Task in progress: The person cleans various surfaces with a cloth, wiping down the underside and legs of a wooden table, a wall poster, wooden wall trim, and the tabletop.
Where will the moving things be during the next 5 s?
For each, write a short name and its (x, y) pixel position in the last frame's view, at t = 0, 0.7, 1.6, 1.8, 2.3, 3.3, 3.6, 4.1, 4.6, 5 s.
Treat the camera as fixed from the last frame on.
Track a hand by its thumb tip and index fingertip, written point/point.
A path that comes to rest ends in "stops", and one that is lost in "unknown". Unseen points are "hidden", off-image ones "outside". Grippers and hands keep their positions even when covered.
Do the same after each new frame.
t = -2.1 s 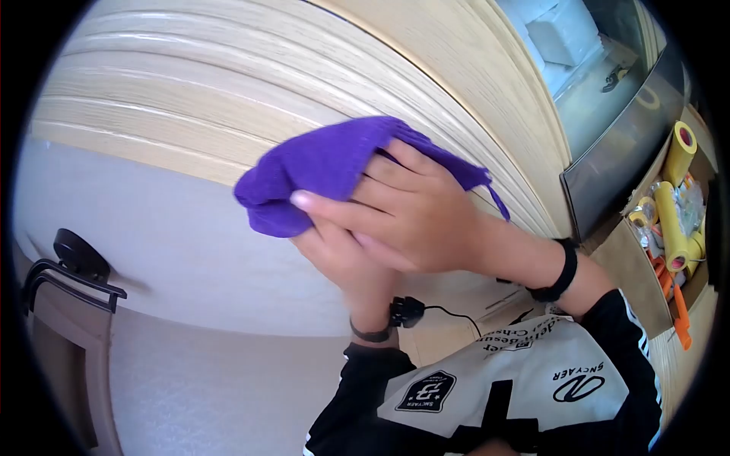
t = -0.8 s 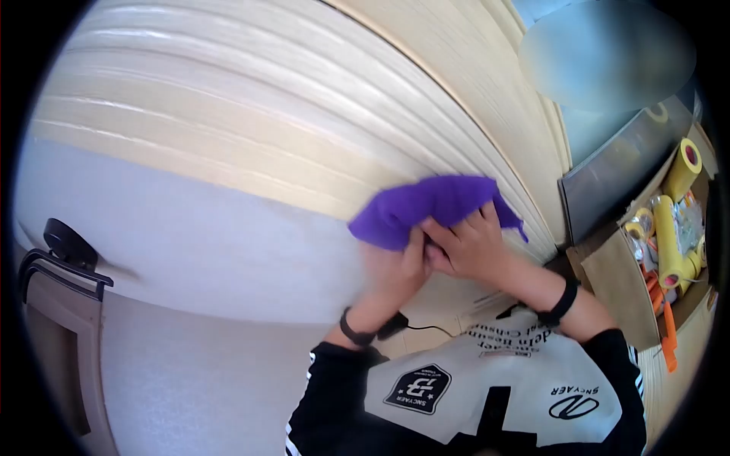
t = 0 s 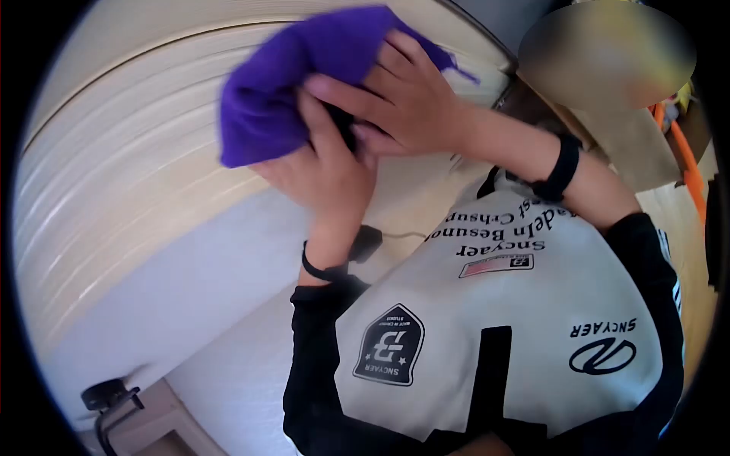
purple cleaning cloth: (314, 71) (348, 83) (575, 129) (622, 227) (662, 259) (679, 228) (663, 220) (681, 196) (677, 228) (687, 238)
left hand: (364, 114)/(306, 81) (385, 128)/(348, 80) (550, 139)/(572, 128) (604, 214)/(625, 217) (668, 238)/(671, 227) (675, 225)/(688, 213) (658, 221)/(673, 207) (681, 192)/(691, 177) (674, 228)/(687, 216) (685, 233)/(696, 223)
right hand: (354, 130)/(301, 90) (377, 142)/(356, 87) (588, 127)/(592, 116) (637, 242)/(641, 233) (675, 274)/(676, 264) (672, 233)/(686, 221) (657, 223)/(671, 212) (679, 196)/(691, 185) (673, 229)/(687, 221) (686, 240)/(697, 235)

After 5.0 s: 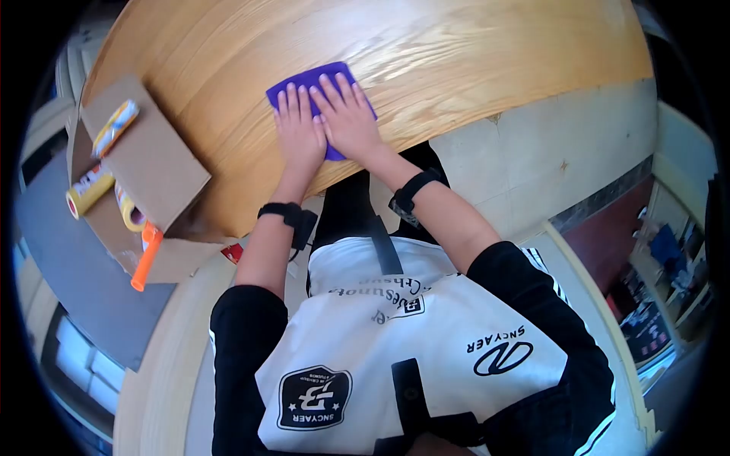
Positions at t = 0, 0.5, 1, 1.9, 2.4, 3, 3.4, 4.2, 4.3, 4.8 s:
purple cleaning cloth: (322, 111) (507, 80) (479, 86) (507, 6) (550, 58) (571, 39) (529, 73) (493, 61) (469, 61) (546, 52)
left hand: (317, 115)/(303, 88) (509, 81)/(510, 54) (473, 97)/(471, 69) (510, 12)/outside (547, 62)/(544, 40) (573, 42)/(573, 22) (524, 84)/(524, 57) (490, 73)/(482, 39) (464, 73)/(454, 39) (542, 62)/(542, 34)
right hand: (322, 117)/(316, 89) (507, 81)/(516, 60) (476, 92)/(482, 69) (503, 1)/outside (546, 59)/(550, 38) (569, 37)/(573, 20) (527, 78)/(535, 55) (501, 83)/(502, 54) (477, 86)/(470, 56) (545, 72)/(547, 50)

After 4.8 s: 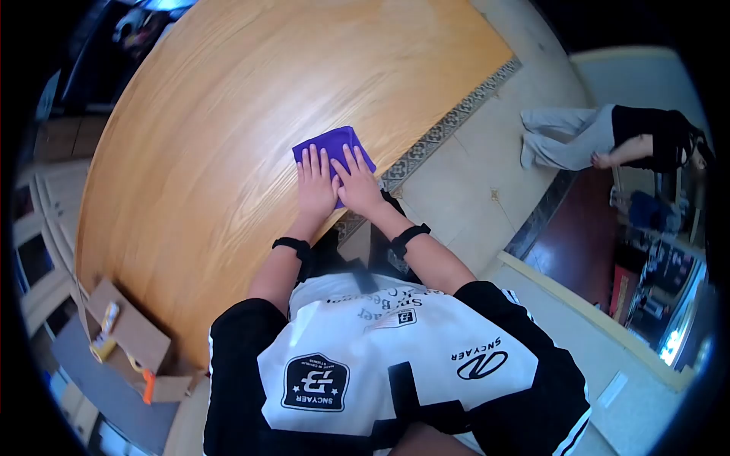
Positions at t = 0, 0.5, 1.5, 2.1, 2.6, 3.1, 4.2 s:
purple cleaning cloth: (334, 163) (389, 91) (396, 111) (392, 112) (390, 117) (373, 117) (350, 115)
left hand: (335, 176)/(321, 149) (389, 102)/(378, 78) (391, 123)/(397, 98) (403, 150)/(401, 132) (388, 135)/(381, 135) (308, 129)/(314, 141) (337, 138)/(327, 130)
right hand: (341, 184)/(334, 160) (393, 109)/(389, 87) (419, 125)/(416, 103) (422, 133)/(428, 126) (418, 125)/(420, 124) (433, 95)/(429, 91) (379, 89)/(382, 96)

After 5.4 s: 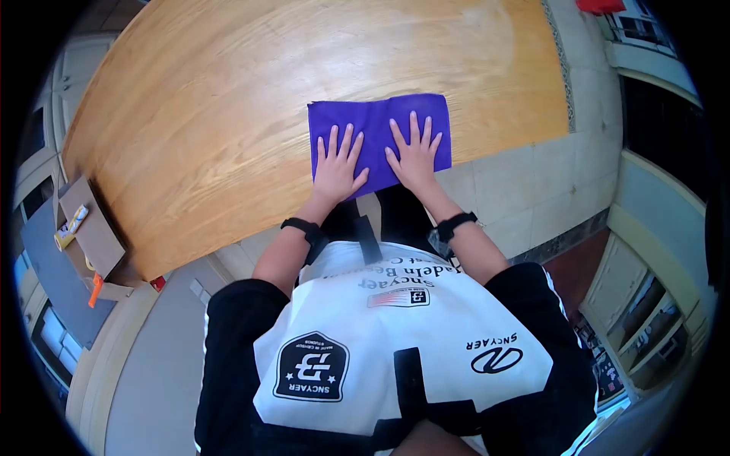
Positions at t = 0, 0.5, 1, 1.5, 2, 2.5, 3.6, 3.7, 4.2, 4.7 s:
purple cleaning cloth: (379, 142) (353, 142) (382, 132) (512, 102) (456, 103) (509, 113) (520, 68) (521, 68) (517, 116) (531, 89)
right hand: (387, 150)/(392, 121) (353, 134)/(352, 104) (377, 124)/(380, 96) (511, 94)/(519, 74) (455, 101)/(462, 73) (502, 122)/(519, 108) (520, 60)/(529, 48) (521, 58)/(530, 47) (519, 126)/(524, 107) (534, 92)/(527, 71)

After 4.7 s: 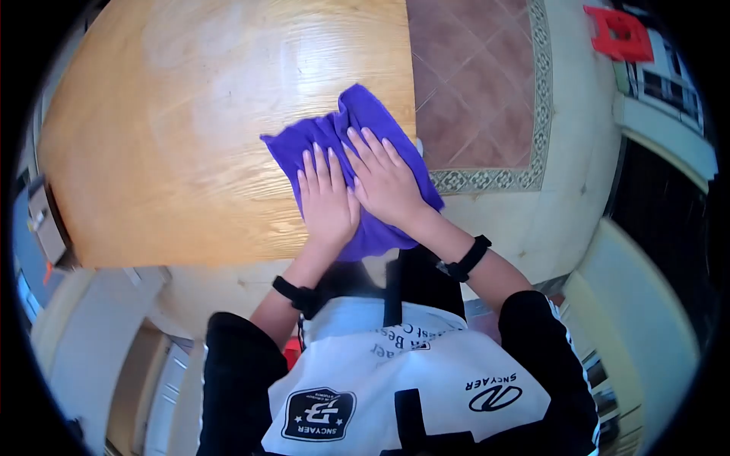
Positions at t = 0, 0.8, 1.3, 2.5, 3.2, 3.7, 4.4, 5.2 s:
purple cleaning cloth: (351, 177) (267, 215) (339, 169) (282, 132) (343, 31) (337, 64) (339, 122) (304, 151)
left hand: (352, 185)/(330, 151) (270, 221)/(241, 232) (372, 176)/(337, 185) (272, 141)/(244, 169) (397, 33)/(367, 30) (392, 46)/(353, 61) (378, 99)/(348, 122) (317, 192)/(288, 211)
right hand: (356, 181)/(348, 147) (257, 212)/(226, 206) (364, 173)/(326, 172) (259, 134)/(225, 147) (389, 0)/(360, 14) (382, 26)/(349, 43) (372, 90)/(338, 110) (291, 96)/(248, 116)

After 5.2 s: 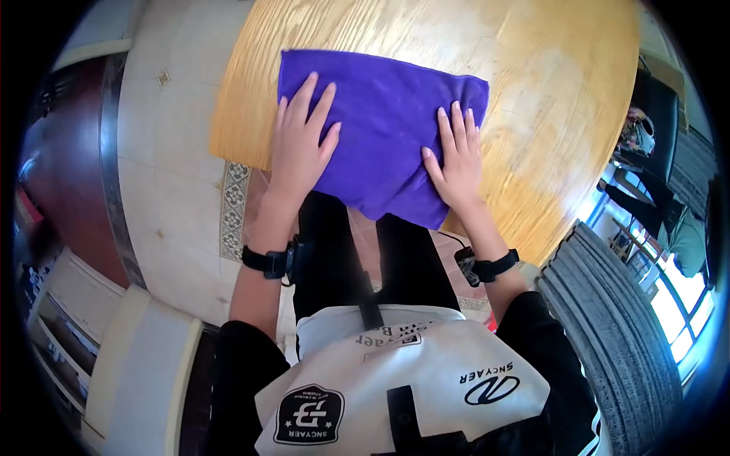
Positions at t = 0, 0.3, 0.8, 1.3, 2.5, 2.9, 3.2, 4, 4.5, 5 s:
purple cleaning cloth: (380, 133) (385, 134) (416, 85) (405, 127) (321, 130) (452, 206) (437, 205) (408, 173) (394, 197) (408, 139)
left hand: (337, 122)/(336, 85) (300, 65)/(296, 37) outside (345, 165)/(356, 122) (287, 157)/(275, 130) (439, 215)/(444, 191) (421, 221)/(429, 195) (394, 183)/(400, 157) (379, 210)/(387, 184) (394, 137)/(408, 114)
right hand: (426, 147)/(440, 109) (480, 100)/(493, 79) (539, 74)/(543, 63) (455, 189)/(461, 161) (305, 142)/(309, 103) (454, 210)/(470, 184) (440, 212)/(462, 184) (409, 183)/(427, 149) (395, 209)/(417, 175) (417, 139)/(441, 114)

